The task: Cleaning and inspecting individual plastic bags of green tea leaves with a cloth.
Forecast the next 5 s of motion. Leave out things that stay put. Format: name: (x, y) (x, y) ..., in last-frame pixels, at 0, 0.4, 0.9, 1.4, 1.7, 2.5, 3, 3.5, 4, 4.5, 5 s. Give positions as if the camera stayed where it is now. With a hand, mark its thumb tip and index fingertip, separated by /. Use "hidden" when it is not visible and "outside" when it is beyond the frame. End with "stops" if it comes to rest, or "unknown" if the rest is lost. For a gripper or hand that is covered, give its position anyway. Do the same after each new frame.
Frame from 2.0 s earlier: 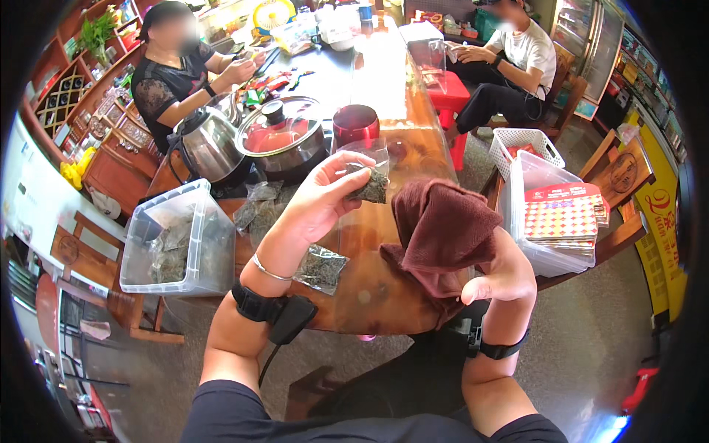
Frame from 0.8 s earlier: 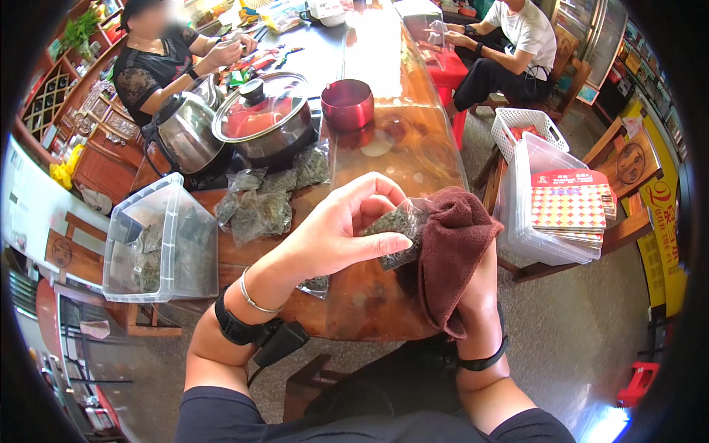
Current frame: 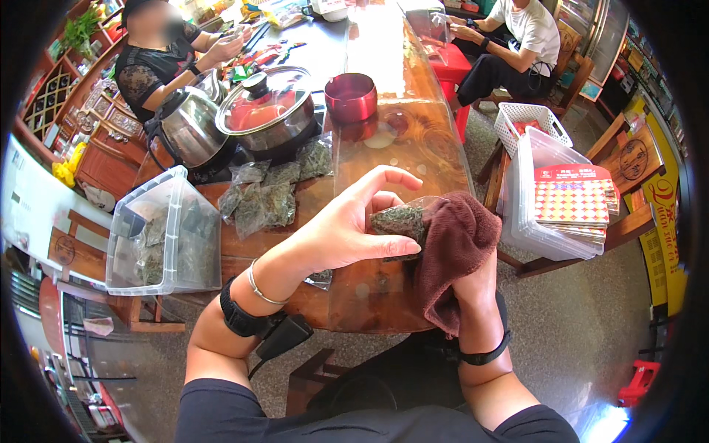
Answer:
brown cleaning cloth: (454, 246) (449, 244) (452, 245) (453, 242) (458, 241) (453, 239) (459, 241) (451, 235) (430, 242) (429, 236) (427, 237)
small clear bag of tea leaves: (399, 225) (395, 225) (404, 207) (409, 202) (412, 198) (409, 208) (409, 207) (394, 197) (367, 158) (202, 177) (114, 219)
left hand: (417, 247)/(419, 187) (409, 246)/(419, 191) (410, 223)/(406, 163) (413, 228)/(409, 168) (413, 229)/(414, 204) (399, 209)/(399, 200) (398, 201)/(387, 201) (384, 184)/(377, 187) (349, 144)/(348, 149) (170, 159)/(174, 165) (103, 212)/(103, 205)
right hand: (432, 223)/(434, 210) (427, 226)/(432, 201) (432, 217)/(433, 196) (435, 221)/(445, 190) (438, 220)/(449, 196) (428, 226)/(439, 183) (429, 216)/(434, 186) (418, 228)/(433, 192) (414, 216)/(418, 200) (417, 211)/(417, 205) (419, 210)/(415, 203)

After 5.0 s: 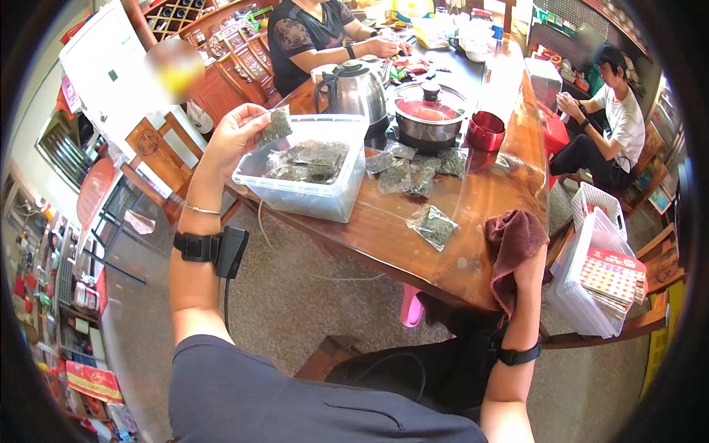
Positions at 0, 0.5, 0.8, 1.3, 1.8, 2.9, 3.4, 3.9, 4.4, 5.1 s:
brown cleaning cloth: (512, 246) (512, 246) (514, 248) (509, 248) (506, 245) (530, 242) (526, 244) (536, 246) (541, 251) (534, 251)
small clear bag of tea leaves: (273, 126) (296, 165) hidden hidden hidden hidden hidden hidden hidden hidden
small clear bag of tea leaves: (433, 227) (433, 227) (433, 227) (442, 231) (436, 224) (507, 223) (503, 229) (513, 219) (520, 210) (509, 210)
left hand: (267, 115)/(267, 110) (300, 159)/(299, 147) (392, 191)/(398, 170) (428, 232)/(454, 217) (419, 212)/(439, 203) (513, 198)/(511, 202) (518, 204)/(515, 206) (515, 238)/(518, 217) (515, 204)/(519, 191) (512, 205)/(519, 194)
right hand: (514, 224)/(511, 220) (514, 223)/(512, 217) (513, 226)/(516, 214) (512, 229)/(514, 226) (501, 228)/(507, 223) (519, 221)/(523, 209) (515, 229)/(519, 216) (527, 226)/(537, 213) (535, 228)/(545, 213) (517, 235)/(532, 214)

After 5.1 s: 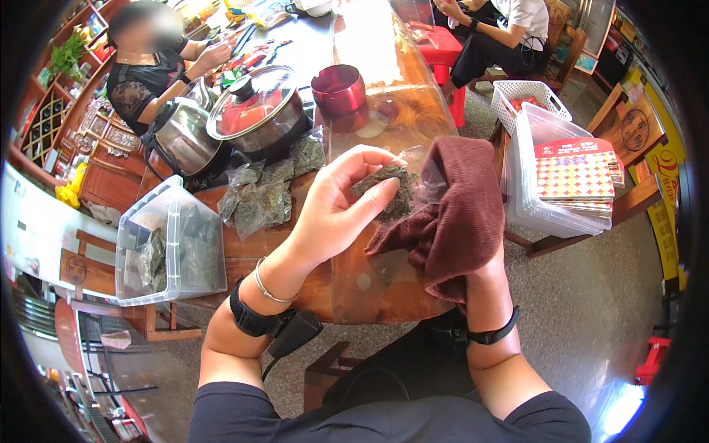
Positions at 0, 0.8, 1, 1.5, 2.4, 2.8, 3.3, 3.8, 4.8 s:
brown cleaning cloth: (459, 215) (459, 219) (460, 217) (454, 214) (440, 220) (448, 216) (447, 215) (448, 215) (454, 212)
small clear bag of tea leaves: (392, 190) (396, 188) (401, 206) (401, 196) (386, 184) (391, 209) (392, 215) (390, 210) (402, 192)
left hand: (391, 183)/(398, 161) (391, 175)/(386, 150) (403, 194)/(399, 171) (407, 207)/(407, 172) (384, 172)/(376, 148) (401, 195)/(400, 170) (404, 204)/(401, 171) (401, 199)/(393, 160) (403, 217)/(403, 160)
right hand: (427, 206)/(437, 167) (438, 190)/(437, 168) (423, 202)/(428, 169) (435, 189)/(438, 171) (414, 212)/(417, 185) (420, 204)/(425, 176) (420, 203)/(419, 177) (422, 199)/(423, 171) (428, 192)/(431, 171)

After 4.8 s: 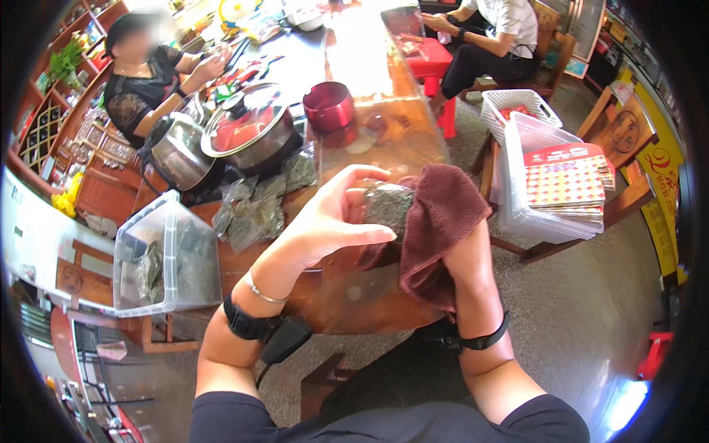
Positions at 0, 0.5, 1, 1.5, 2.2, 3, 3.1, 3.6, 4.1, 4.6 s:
brown cleaning cloth: (439, 226) (430, 226) (433, 227) (435, 226) (432, 226) (385, 281) stops
small clear bag of tea leaves: (388, 208) (372, 189) (384, 204) (387, 200) (366, 171) (357, 165) (377, 179) (398, 212) (389, 207) (399, 216)
left hand: (389, 232)/(389, 176) (367, 190)/(360, 156) (378, 201)/(373, 165) (386, 211)/(395, 180) (361, 179)/(369, 159) (326, 159)/(337, 150) (345, 169)/(353, 157) (386, 216)/(387, 178) (379, 198)/(377, 169) (381, 198)/(382, 179)
right hand: (414, 207)/(416, 186) (408, 212)/(413, 182) (408, 214)/(410, 192) (411, 212)/(417, 189) (415, 214)/(416, 190) (408, 262)/(404, 236) (423, 227)/(433, 189) (419, 207)/(428, 167) (417, 208)/(421, 169) (417, 209)/(419, 174)

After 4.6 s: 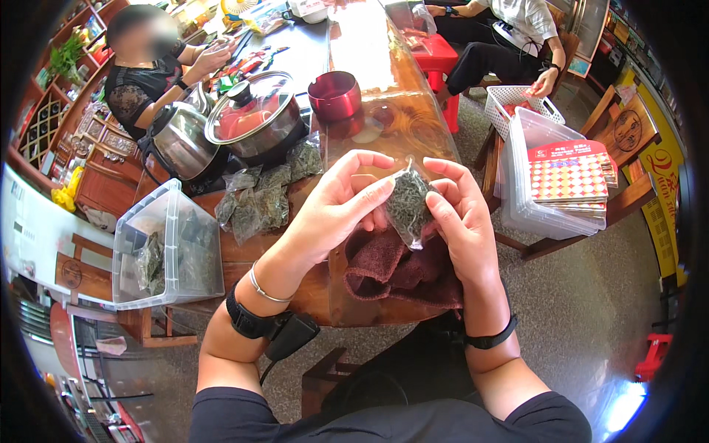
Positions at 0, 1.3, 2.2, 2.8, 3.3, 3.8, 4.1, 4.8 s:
small clear bag of tea leaves: (409, 204) (407, 204) (410, 205) (403, 197) (405, 191) (407, 204) (405, 207) (409, 220)
left hand: (391, 185)/(392, 167) (391, 191)/(393, 158) (400, 199)/(398, 173) (408, 220)/(409, 191) (397, 192)/(405, 175) (395, 188)/(405, 180) (397, 188)/(405, 185) (411, 211)/(407, 212)
right hand: (428, 197)/(429, 163) (419, 207)/(427, 161) (420, 203)/(429, 160) (423, 200)/(436, 158) (412, 214)/(432, 156) (422, 201)/(437, 159) (425, 199)/(436, 159) (427, 196)/(431, 159)

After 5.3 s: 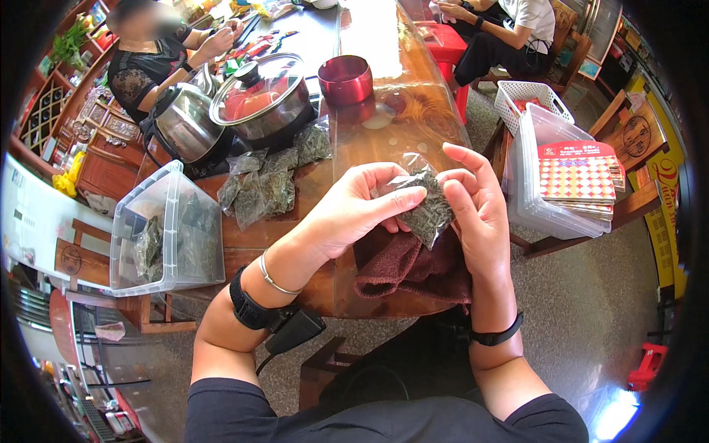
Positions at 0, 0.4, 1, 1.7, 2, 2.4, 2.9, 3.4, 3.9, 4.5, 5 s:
small clear bag of tea leaves: (422, 204) (420, 183) (425, 198) (427, 194) (424, 199) (417, 205) (415, 206) (409, 210) (419, 195) (419, 185) (414, 190)
left hand: (424, 195)/(418, 191) (412, 170)/(418, 172) (418, 186)/(426, 187) (410, 176)/(418, 167) (411, 174)/(422, 175) (417, 176)/(423, 181) (413, 178)/(418, 176) (412, 175)/(414, 177) (415, 176)/(426, 169) (423, 199)/(429, 165) (423, 199)/(427, 165)
right hand: (441, 188)/(451, 148) (438, 190)/(449, 148) (453, 177)/(455, 150) (445, 185)/(451, 151) (446, 186)/(452, 151) (436, 192)/(448, 149) (432, 196)/(445, 149) (430, 201)/(443, 150) (444, 187)/(452, 150) stops

